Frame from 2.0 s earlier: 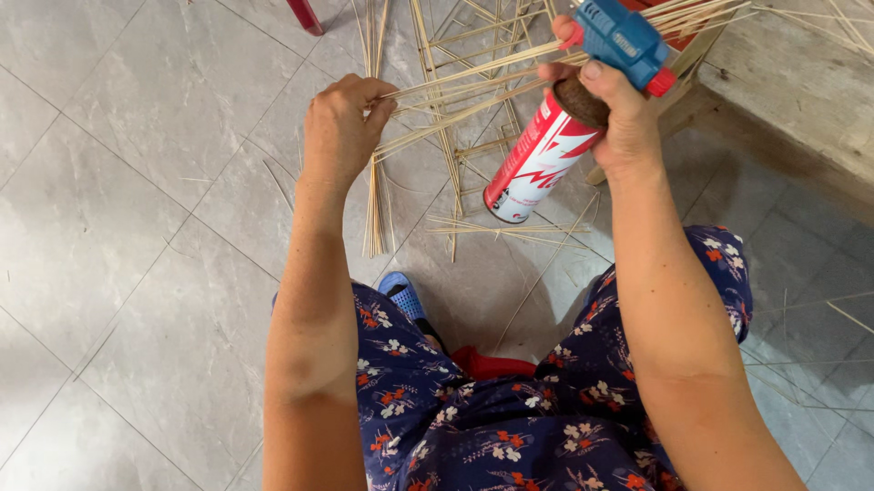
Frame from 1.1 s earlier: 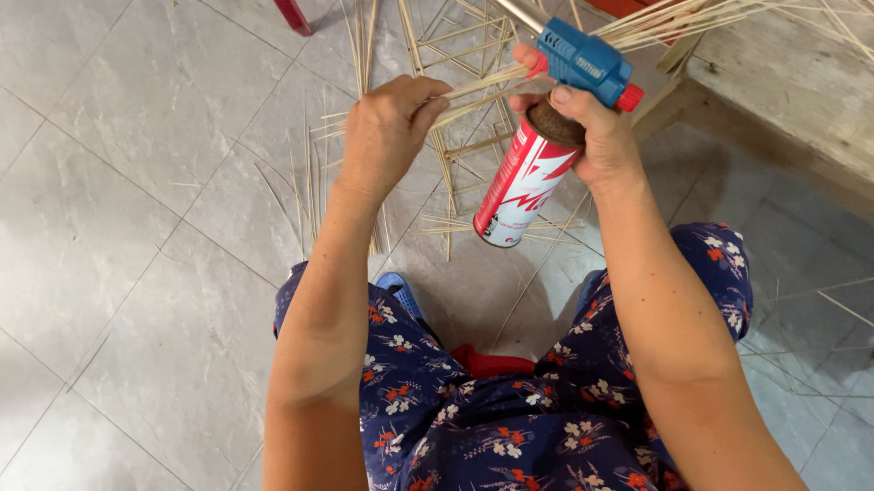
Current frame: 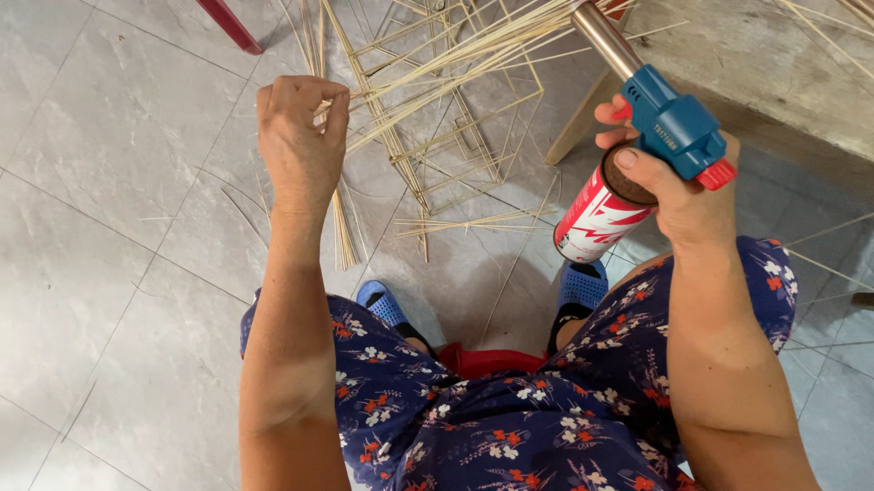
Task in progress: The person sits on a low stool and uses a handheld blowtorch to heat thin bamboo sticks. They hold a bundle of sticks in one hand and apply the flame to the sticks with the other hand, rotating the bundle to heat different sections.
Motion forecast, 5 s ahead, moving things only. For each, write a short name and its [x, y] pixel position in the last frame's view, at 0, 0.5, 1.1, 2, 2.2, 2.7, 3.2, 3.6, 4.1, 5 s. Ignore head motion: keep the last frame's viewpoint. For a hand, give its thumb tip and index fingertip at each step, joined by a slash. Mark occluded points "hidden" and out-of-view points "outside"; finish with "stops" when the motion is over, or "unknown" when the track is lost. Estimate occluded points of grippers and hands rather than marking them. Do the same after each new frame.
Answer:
blue blowtorch on red gas canister: [632, 166] [587, 183] [614, 171] [718, 134] [699, 139] [591, 189] [589, 188] [713, 146] [610, 188] [608, 173]
thin bamboo stick: [471, 48] [479, 49] [503, 43] [515, 50] [517, 48] [504, 50] [499, 48] [515, 45] [507, 50] [394, 23]
left hand: [343, 99]/[341, 96] [365, 100]/[362, 96] [380, 109]/[376, 102] [381, 124]/[379, 113] [383, 123]/[380, 115] [382, 114]/[381, 104] [385, 112]/[383, 105] [379, 120]/[378, 111] [384, 117]/[382, 107] [409, 87]/[411, 73]
right hand: [623, 151]/[631, 102] [571, 187]/[567, 137] [598, 167]/[603, 121] [736, 112]/[766, 63] [704, 122]/[728, 72] [576, 193]/[575, 145] [575, 193]/[572, 146] [727, 129]/[746, 82] [598, 195]/[595, 141] [617, 163]/[605, 105]

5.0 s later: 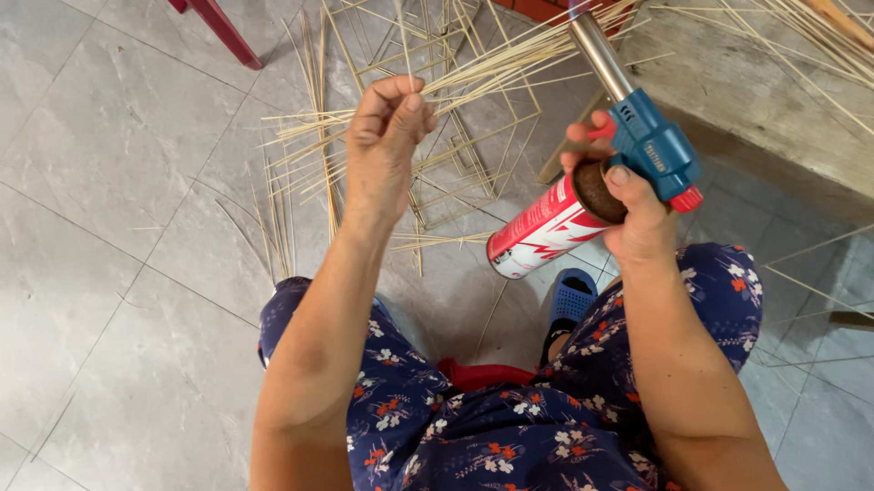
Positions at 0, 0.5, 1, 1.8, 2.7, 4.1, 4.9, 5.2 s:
blue blowtorch on red gas canister: [604, 184] [564, 181] [588, 169] [581, 182] [566, 196] [566, 202] [589, 180] [593, 188]
thin bamboo stick: [404, 38] [294, 92] [486, 193] [387, 108] [422, 109] [427, 116] [426, 114] [423, 103]
left hand: [417, 98]/[419, 86] [514, 132]/[505, 123] [562, 227]/[561, 211] [392, 108]/[395, 88] [415, 120]/[417, 102] [424, 124]/[419, 119] [415, 126]/[421, 108] [415, 115]/[421, 96]
right hand: [613, 175]/[601, 121] [563, 177]/[565, 111] [582, 158]/[587, 111] [572, 178]/[574, 125] [553, 199]/[549, 151] [552, 205]/[548, 160] [570, 183]/[569, 136] [581, 186]/[582, 137]

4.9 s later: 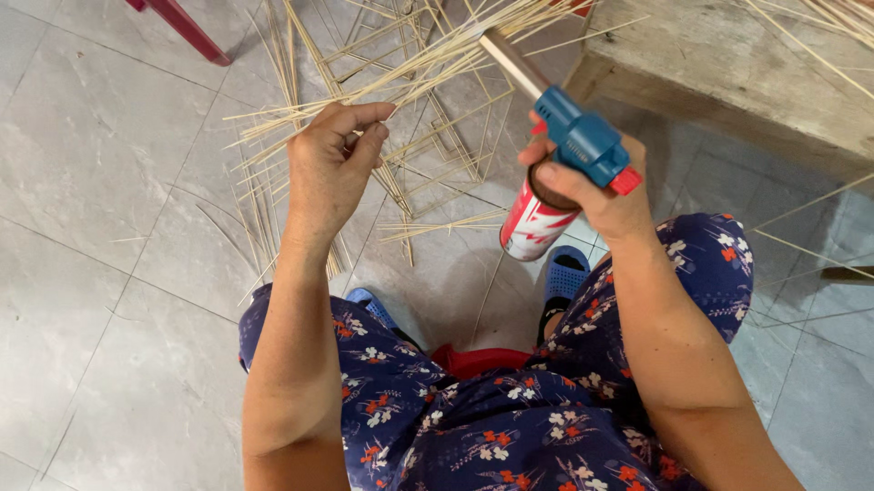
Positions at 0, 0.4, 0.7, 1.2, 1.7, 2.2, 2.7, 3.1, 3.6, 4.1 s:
blue blowtorch on red gas canister: [563, 169] [566, 176] [577, 184] [602, 174] [565, 177] [564, 164] [552, 173] [563, 183] [634, 209] [650, 228]
thin bamboo stick: [393, 115] [389, 104] [356, 118] hidden hidden hidden hidden hidden hidden hidden
tight bundle of bamboo sticks: [294, 102] [294, 102] [294, 102] [294, 102] [294, 102] [171, 84] [338, 103] stops
left hand: [384, 128]/[388, 109] [382, 117]/[386, 97] [363, 102]/[356, 113] outside/[3, 196] [308, 243]/[298, 248] [308, 229]/[298, 239] [290, 202]/[283, 206] [314, 240]/[300, 236] [285, 154]/[282, 141] [351, 95]/[344, 93]
right hand: [543, 174]/[539, 126] [555, 176]/[552, 126] [578, 176]/[576, 117] [613, 169]/[607, 107] [578, 173]/[567, 109] [578, 162]/[578, 95] [554, 135]/[559, 76] [573, 173]/[574, 110] [641, 210]/[636, 143] [652, 224]/[651, 162]

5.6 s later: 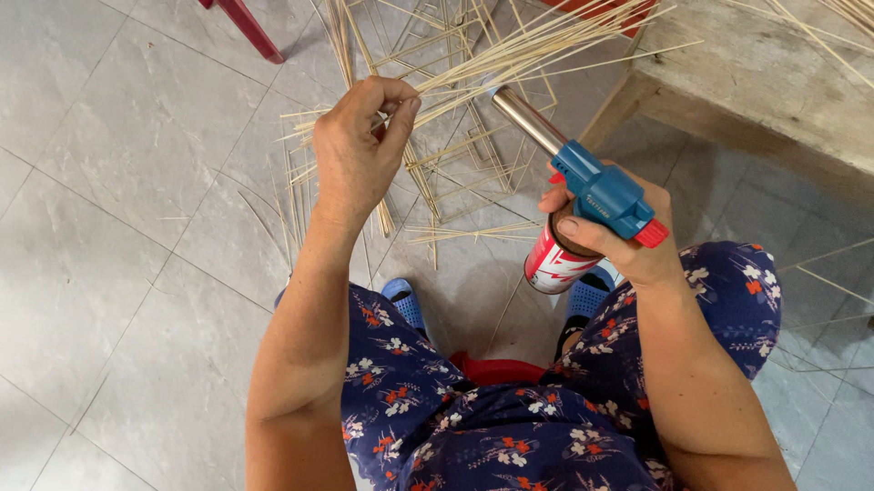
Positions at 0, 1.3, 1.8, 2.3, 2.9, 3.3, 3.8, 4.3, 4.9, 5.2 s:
blue blowtorch on red gas canister: [580, 215] [674, 188] [722, 180] [784, 169] [769, 168] [627, 198] [567, 213] [591, 203] [598, 197] [575, 202]
thin bamboo stick: [512, 48] [528, 59] [541, 65] [549, 66] [548, 59] [536, 54] [526, 55] [524, 55] [389, 51] [429, 153]
left hand: [413, 98]/[406, 96] [410, 125]/[403, 120] [404, 132]/[396, 127] [401, 138]/[395, 135] [403, 136]/[396, 131] [408, 121]/[406, 113] [424, 112]/[420, 105] [423, 110]/[420, 103] [423, 113]/[418, 108] [504, 161]/[491, 155]
right hand: [565, 223]/[562, 173] [675, 182]/[691, 131] [727, 172]/[749, 113] [799, 159]/[832, 98] [777, 156]/[806, 100] [611, 207]/[613, 153] [554, 220]/[551, 173] [579, 209]/[579, 157] [598, 192]/[587, 134] [577, 198]/[565, 142]

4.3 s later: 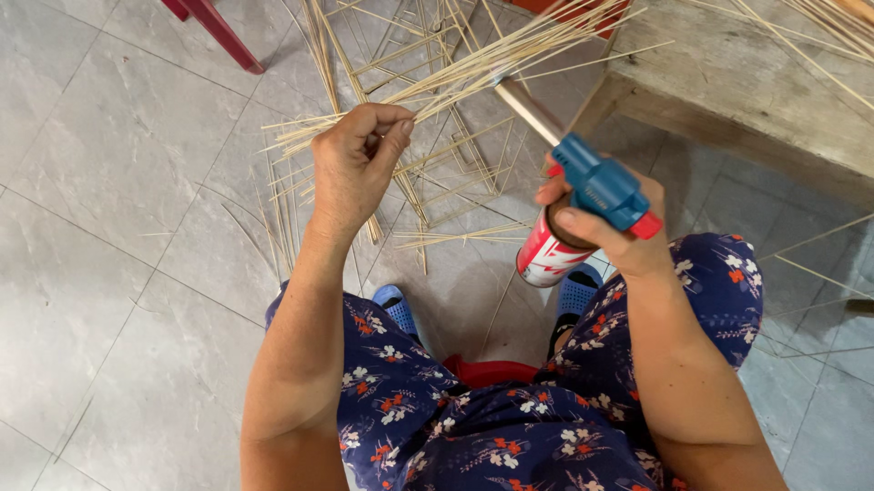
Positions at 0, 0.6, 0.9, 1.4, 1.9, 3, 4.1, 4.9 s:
blue blowtorch on red gas canister: [576, 207] [583, 202] [561, 207] [583, 193] [546, 207] [578, 196] [529, 217] [588, 190]
thin bamboo stick: [505, 65] [373, 66] [416, 164] [404, 132] [331, 112] [308, 124] [322, 126] [300, 130]
left hand: [409, 122]/[405, 115] [408, 126]/[404, 121] [490, 170]/[477, 164] [434, 134]/[436, 132] [343, 105]/[348, 99] [332, 110]/[335, 103] [353, 114]/[355, 106] [319, 120]/[321, 116]
right hand: [565, 214]/[562, 163] [582, 197]/[569, 141] [562, 203]/[548, 149] [578, 184]/[581, 130] [537, 216]/[542, 153] [566, 197]/[570, 146] [516, 228]/[511, 169] [586, 184]/[592, 131]

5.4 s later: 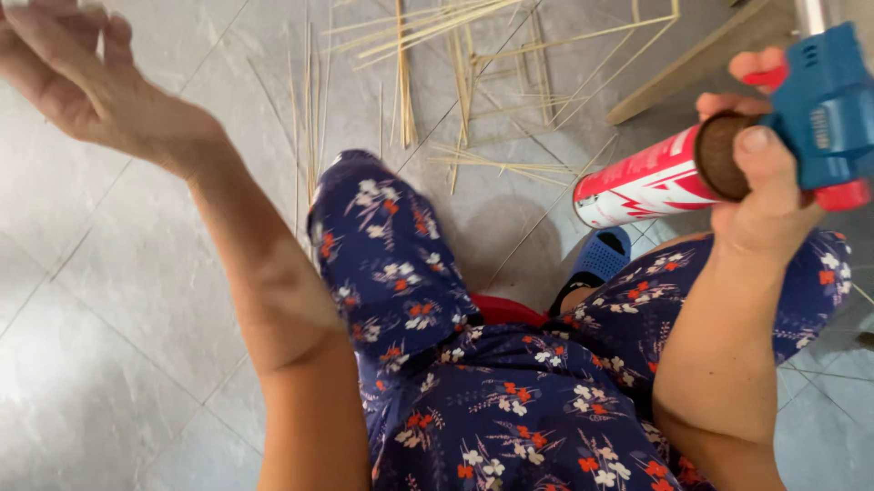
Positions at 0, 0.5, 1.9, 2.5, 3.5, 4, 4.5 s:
blue blowtorch on red gas canister: [731, 157] [724, 149] [741, 163] [734, 159] [725, 155] [666, 167] [721, 159]
thin bamboo stick: [335, 127] [311, 176] hidden hidden hidden hidden hidden
left hand: [66, 31]/outside [323, 179]/[325, 180] outside outside outside outside outside
right hand: [751, 140]/[780, 76] [745, 143]/[766, 75] [745, 153]/[777, 93] [738, 149]/[768, 91] [726, 147]/[755, 87] [642, 171]/[661, 107] [704, 153]/[734, 91]

